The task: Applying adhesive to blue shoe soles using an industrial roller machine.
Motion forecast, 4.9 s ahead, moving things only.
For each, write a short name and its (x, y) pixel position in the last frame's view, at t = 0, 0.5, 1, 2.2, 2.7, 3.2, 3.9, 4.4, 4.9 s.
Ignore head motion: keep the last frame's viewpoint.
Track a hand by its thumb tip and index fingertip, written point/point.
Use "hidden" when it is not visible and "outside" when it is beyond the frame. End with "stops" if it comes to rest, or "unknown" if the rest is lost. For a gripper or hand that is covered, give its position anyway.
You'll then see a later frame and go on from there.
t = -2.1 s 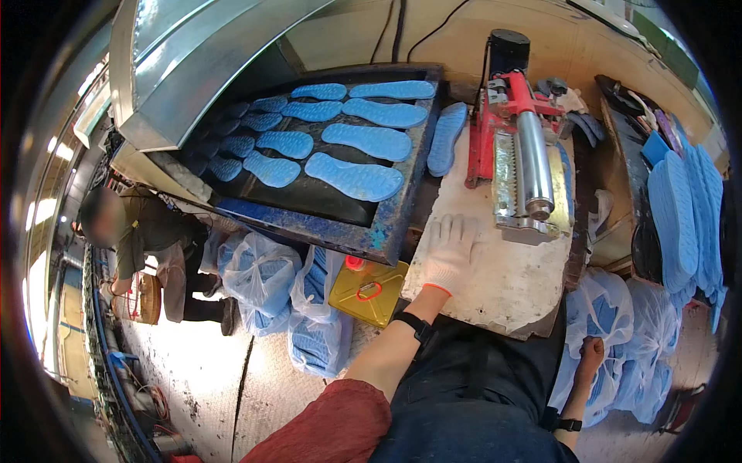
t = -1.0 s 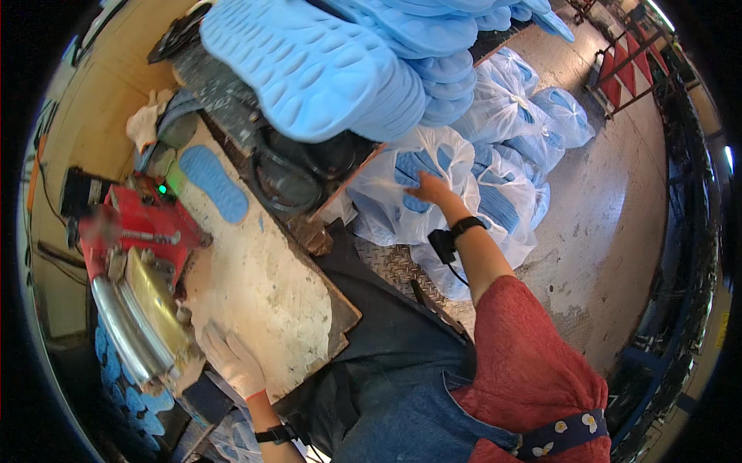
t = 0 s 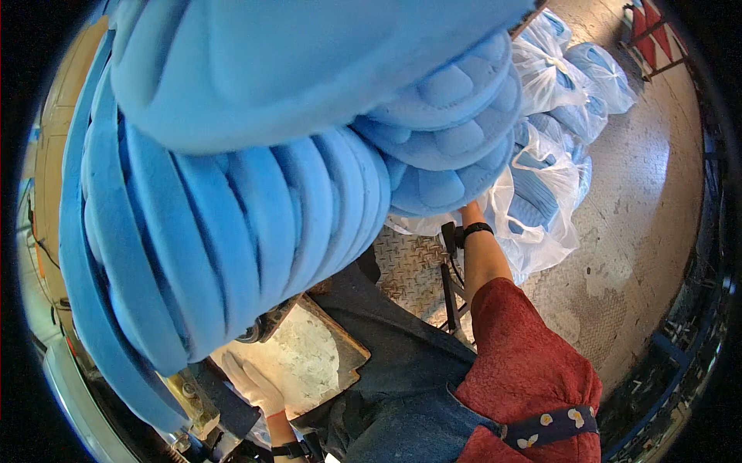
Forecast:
white plastic bag of soles: (427, 220) (438, 164) (421, 156) (437, 183) (417, 193) stops
stack of blue soles: hidden hidden (419, 173) (409, 194) (442, 232) outside (281, 353) (275, 341) (272, 350)
left hand: (243, 364)/(227, 355) (243, 364)/(228, 355) (242, 364)/(225, 355) (242, 364)/(223, 355) (256, 385)/(221, 375) outside (239, 348)/(261, 308) (278, 358)/(243, 324) (279, 359)/(249, 325)
right hand: (435, 176)/(453, 175) (433, 175)/(459, 173) (447, 171)/(449, 169) (422, 190)/(435, 171) (473, 237)/(469, 181) outside (307, 326)/(301, 288) (302, 293)/(290, 263) (302, 305)/(269, 309)

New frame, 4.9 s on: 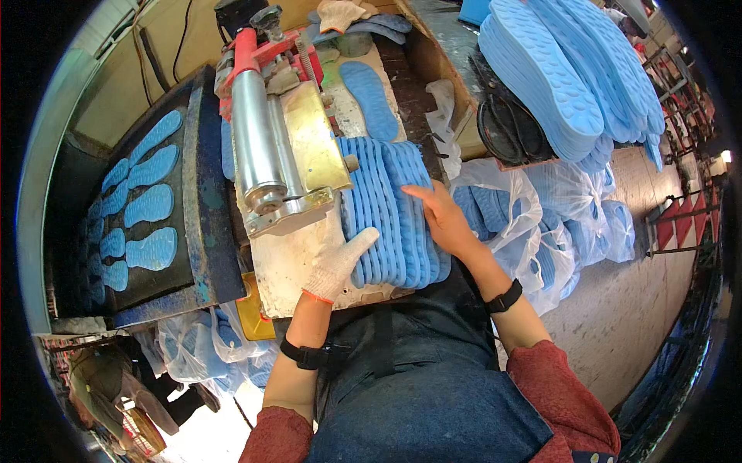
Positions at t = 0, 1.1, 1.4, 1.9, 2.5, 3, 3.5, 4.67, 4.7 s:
white plastic bag of soles: (496, 208) (496, 208) (486, 208) (478, 208) (513, 212) (487, 203) (524, 199) (513, 202) (514, 203)
stack of blue soles: (392, 214) (409, 214) (439, 206) stops
stack of blue soles: hidden hidden hidden hidden hidden hidden (541, 197) (498, 189) (498, 190)
left hand: (374, 231)/(345, 196) (364, 228)/(338, 191) (359, 228)/(336, 192) (439, 226)/(433, 177) (454, 225)/(457, 226) (465, 229)/(462, 228) (485, 213)/(483, 211) (508, 201)/(515, 201) (512, 198)/(522, 198)
right hand: (422, 205)/(402, 188) (390, 206)/(394, 167) (475, 220)/(474, 220) (426, 241)/(434, 235) (474, 248)/(467, 244) (441, 227)/(458, 212) (555, 188)/(565, 182) (501, 210)/(501, 208) (500, 210)/(500, 208)

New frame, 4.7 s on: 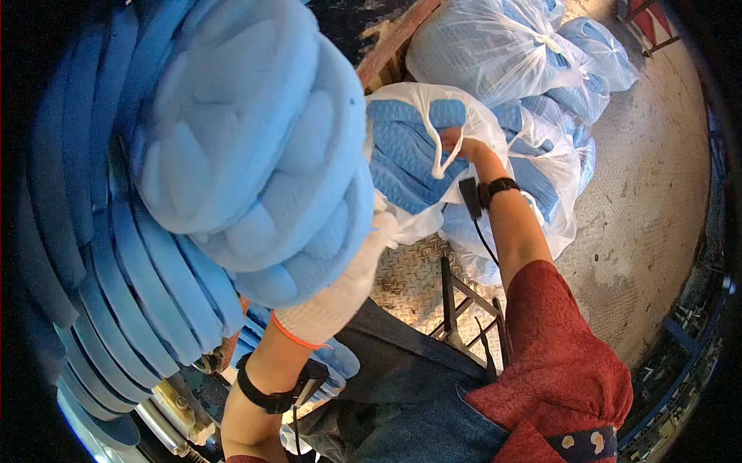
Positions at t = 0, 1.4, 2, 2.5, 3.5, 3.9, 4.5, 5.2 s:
white plastic bag of soles: (427, 160) (449, 163) hidden hidden (437, 207) (399, 213) (403, 194) (403, 194)
stack of blue soles: (412, 137) hidden hidden hidden (446, 187) (474, 189) (342, 435) outside
left hand: (365, 234)/(379, 221) (348, 287)/(360, 272) (346, 280)/(356, 262) (326, 274)/(338, 260) (355, 254)/(356, 248) (357, 261)/(357, 256) (393, 457)/(334, 382) (254, 460)/(243, 443)
right hand: (442, 142)/(442, 137) (427, 182)/(437, 168) (431, 185)/(443, 169) (432, 183)/(444, 166) (421, 144)/(414, 150) (522, 176)/(497, 168) (422, 420)/(420, 358) outside

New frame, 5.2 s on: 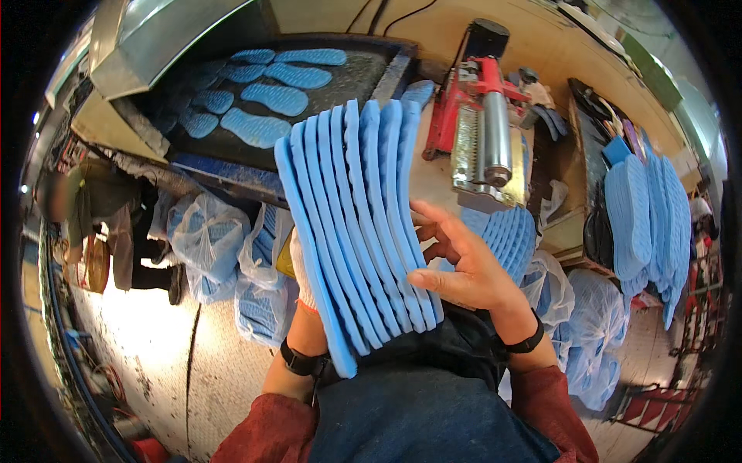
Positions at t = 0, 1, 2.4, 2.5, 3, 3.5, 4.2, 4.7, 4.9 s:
stack of blue soles: (357, 226) (360, 218) (419, 231) (420, 231) (415, 239) (414, 228) (414, 207) stops
blue shoe sole: hidden hidden (643, 210) (643, 210) (643, 210) (634, 211) (535, 245) (462, 259) (444, 248)
left hand: (314, 228)/(331, 208) (313, 216)/(335, 204) (421, 198)/(418, 188) (422, 200)/(419, 188) (422, 203)/(418, 190) (430, 208)/(422, 177) (404, 193)/(392, 163) (447, 262)/(439, 226) (442, 246)/(432, 208)
right hand: (412, 282)/(411, 199) (377, 271)/(369, 244) (576, 314)/(574, 302) (593, 326)/(590, 316) (670, 261)/(674, 257) (629, 203)/(644, 204) (545, 231)/(550, 218) (476, 248)/(476, 240) (465, 234)/(466, 229)

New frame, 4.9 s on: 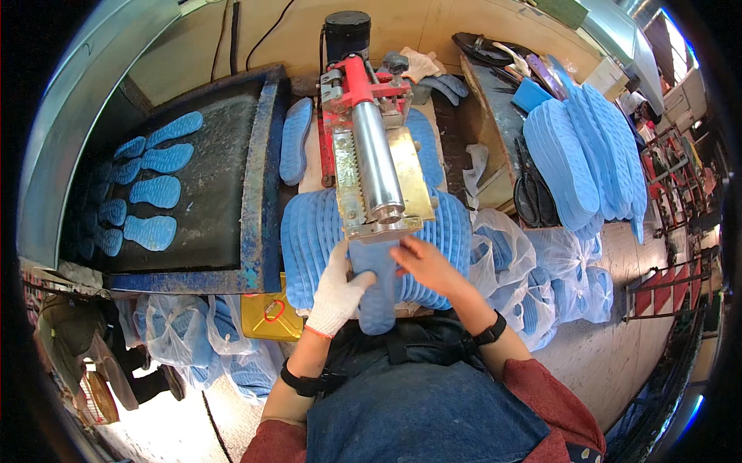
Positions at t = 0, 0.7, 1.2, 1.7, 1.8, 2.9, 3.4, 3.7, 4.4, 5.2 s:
blue shoe sole: (376, 275) (415, 235) (449, 199) (423, 297) (445, 275) (394, 270) (381, 278) (380, 279) (473, 225) (364, 167)
left hand: (372, 276)/(349, 240) (339, 263)/(310, 237) (288, 297)/(275, 272) (294, 296)/(286, 271) (294, 299)/(288, 275) (405, 296)/(384, 261) (389, 292)/(371, 259) (386, 292)/(373, 259) (393, 311)/(391, 274) (311, 175)/(312, 155)
right hand: (391, 252)/(391, 244) (401, 219)/(410, 213) (469, 229)/(456, 191) (448, 291)/(420, 277) (461, 286)/(439, 267) (440, 247)/(456, 231) (446, 245)/(434, 229) (423, 238)/(436, 227) (488, 227)/(490, 200) (475, 219)/(466, 214)

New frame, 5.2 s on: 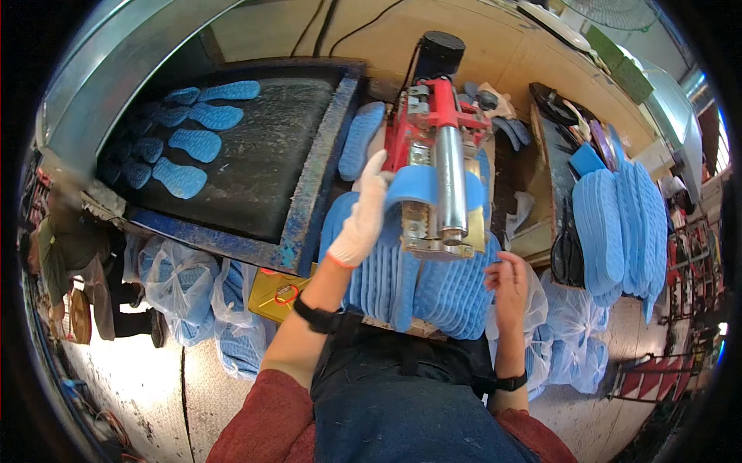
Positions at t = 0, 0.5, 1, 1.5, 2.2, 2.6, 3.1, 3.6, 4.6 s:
blue shoe sole: (427, 185) (357, 258) (260, 186) (246, 186) stops
blue shoe sole: hidden hidden (487, 274) (449, 184) (394, 265) (294, 152) (270, 149) (257, 148) (257, 148)
blue shoe sole: hidden hidden hidden hidden hidden (480, 279) (498, 225) (471, 191) (291, 112)
left hand: (378, 176)/(381, 158) (300, 226)/(340, 217) (220, 176)/(212, 181) (403, 142)/(399, 112) (354, 240)/(386, 237) (270, 137)/(263, 127) (250, 136)/(247, 123) (404, 121)/(411, 110) (245, 95)/(270, 95)
right hand: (512, 262)/(503, 255) (407, 265)/(422, 252) (457, 259)/(459, 244) (495, 206)/(485, 175) (438, 257)/(446, 240) (443, 258)/(450, 247) (494, 248)/(496, 229) (514, 231)/(527, 204) (414, 265)/(427, 248)

